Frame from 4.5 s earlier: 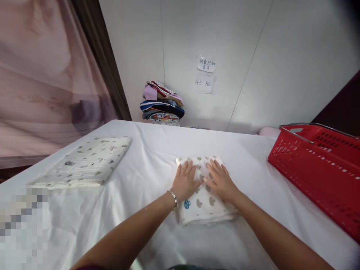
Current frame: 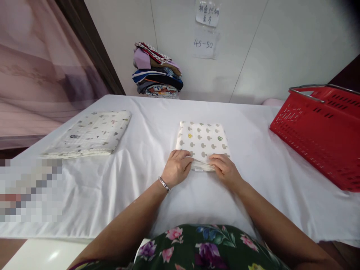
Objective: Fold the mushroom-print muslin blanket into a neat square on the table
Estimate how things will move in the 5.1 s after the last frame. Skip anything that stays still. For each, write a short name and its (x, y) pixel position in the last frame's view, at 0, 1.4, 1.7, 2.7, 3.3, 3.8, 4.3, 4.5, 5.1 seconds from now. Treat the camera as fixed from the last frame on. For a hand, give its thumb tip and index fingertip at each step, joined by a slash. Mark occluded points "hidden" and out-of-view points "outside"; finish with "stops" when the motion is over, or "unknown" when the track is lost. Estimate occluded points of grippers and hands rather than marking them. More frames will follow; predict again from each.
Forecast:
left hand: (190, 162)/(194, 161) (191, 160)/(192, 163) (190, 161)/(195, 159) (195, 166)/(194, 165) (193, 164)/(194, 163) (193, 168)/(194, 164) (193, 165)/(193, 165) (191, 165)/(191, 164) (174, 164)/(179, 162)
right hand: (216, 164)/(209, 165) (213, 165)/(210, 167) (214, 165)/(209, 165) (210, 169)/(205, 166) stops

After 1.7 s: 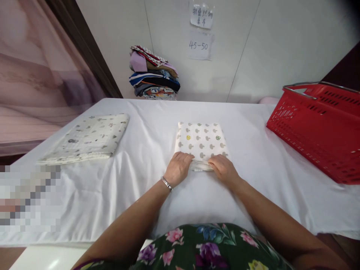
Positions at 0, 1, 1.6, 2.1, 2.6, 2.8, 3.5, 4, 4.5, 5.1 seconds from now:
left hand: (189, 161)/(194, 159) (194, 166)/(193, 165) (192, 164)/(193, 163) (192, 168)/(193, 164) (193, 165)/(192, 164) (190, 165)/(191, 164) (174, 165)/(178, 162) (177, 156)/(173, 156) (184, 146)/(178, 136) (202, 154)/(199, 143)
right hand: (213, 163)/(208, 164) (209, 168)/(205, 166) (209, 167)/(205, 166) (208, 169)/(204, 165) (208, 169)/(203, 166) (209, 168)/(204, 166) (208, 169)/(203, 166) (209, 169)/(198, 167) (209, 169)/(197, 167) (210, 167)/(202, 165)

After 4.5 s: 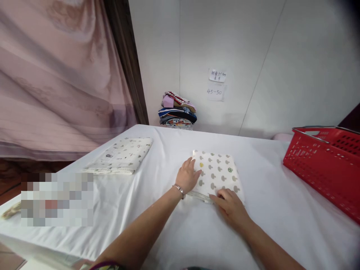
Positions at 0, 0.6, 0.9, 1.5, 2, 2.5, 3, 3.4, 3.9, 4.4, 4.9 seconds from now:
left hand: (199, 172)/(194, 162) (215, 184)/(213, 172) (215, 186)/(213, 175) (216, 186)/(214, 175) (216, 186)/(214, 175) (229, 198)/(230, 195) (230, 197)/(229, 197) (230, 197)/(229, 199) (231, 201)/(229, 200) stops
right hand: (222, 202)/(210, 197) (224, 199)/(215, 195) (242, 184)/(241, 183) (238, 186)/(244, 191) (241, 185)/(246, 193) (244, 202)/(240, 200) (243, 199)/(238, 200) (246, 200)/(241, 202) (247, 202)/(240, 204) stops

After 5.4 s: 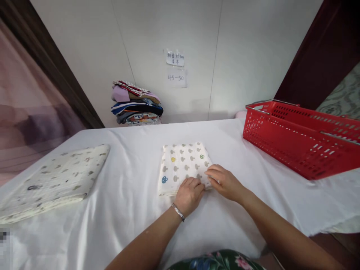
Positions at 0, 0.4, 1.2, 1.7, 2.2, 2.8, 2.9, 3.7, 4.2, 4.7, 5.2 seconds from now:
mushroom-print muslin blanket: (186, 167) (186, 168) (186, 168) (186, 167) (174, 154) stops
left hand: (203, 189)/(204, 190) (180, 177)/(178, 170) (174, 172)/(170, 162) (171, 159)/(165, 155) (157, 151)/(152, 148) (190, 175)/(190, 159) (188, 172)/(190, 158) (182, 167)/(188, 160) (189, 166)/(188, 155) (180, 158)/(179, 152) (180, 167)/(186, 156)
right hand: (211, 179)/(204, 177) (200, 179)/(195, 174) (186, 158)/(189, 149) (199, 153)/(200, 146) (191, 145)/(191, 141) (192, 156)/(189, 151) (193, 157)/(189, 152) (191, 159)/(192, 159) (192, 158)/(194, 161) (194, 158)/(193, 158) (190, 162)/(193, 165)

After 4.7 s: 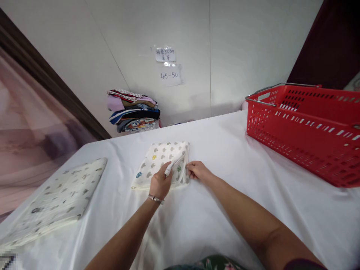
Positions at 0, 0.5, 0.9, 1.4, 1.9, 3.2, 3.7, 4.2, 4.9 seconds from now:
mushroom-print muslin blanket: (164, 164) (164, 165) (164, 165) (164, 165) (164, 165) (167, 166) (166, 176) (163, 176) (163, 176)
left hand: (170, 171)/(170, 163) (172, 180)/(178, 166) (184, 180)/(181, 168) (188, 160)/(181, 157) (179, 161)/(181, 157) (153, 159)/(144, 164) (152, 175)/(144, 177) (168, 163)/(163, 154) (171, 158)/(167, 150)
right hand: (187, 168)/(186, 168) (183, 173)/(186, 177) (186, 173)/(186, 173) (186, 174)/(186, 170) (186, 174)/(186, 171) (180, 171)/(186, 172) (187, 166)/(187, 161) (173, 186)/(176, 170) (174, 188)/(177, 175)

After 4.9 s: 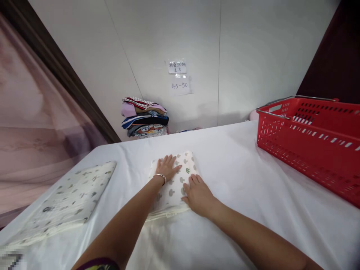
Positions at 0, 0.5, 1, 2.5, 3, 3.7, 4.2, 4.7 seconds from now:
mushroom-print muslin blanket: (172, 184) (172, 184) (172, 185) (168, 189) (163, 189) stops
left hand: (179, 165)/(175, 157) (164, 162)/(155, 158) unknown
right hand: (182, 198)/(185, 183) (184, 196)/(187, 191) (192, 183)/(194, 168) (203, 180)/(194, 171) (203, 175)/(196, 173) (202, 177)/(201, 178) (201, 178)/(200, 178) (202, 177)/(199, 180)

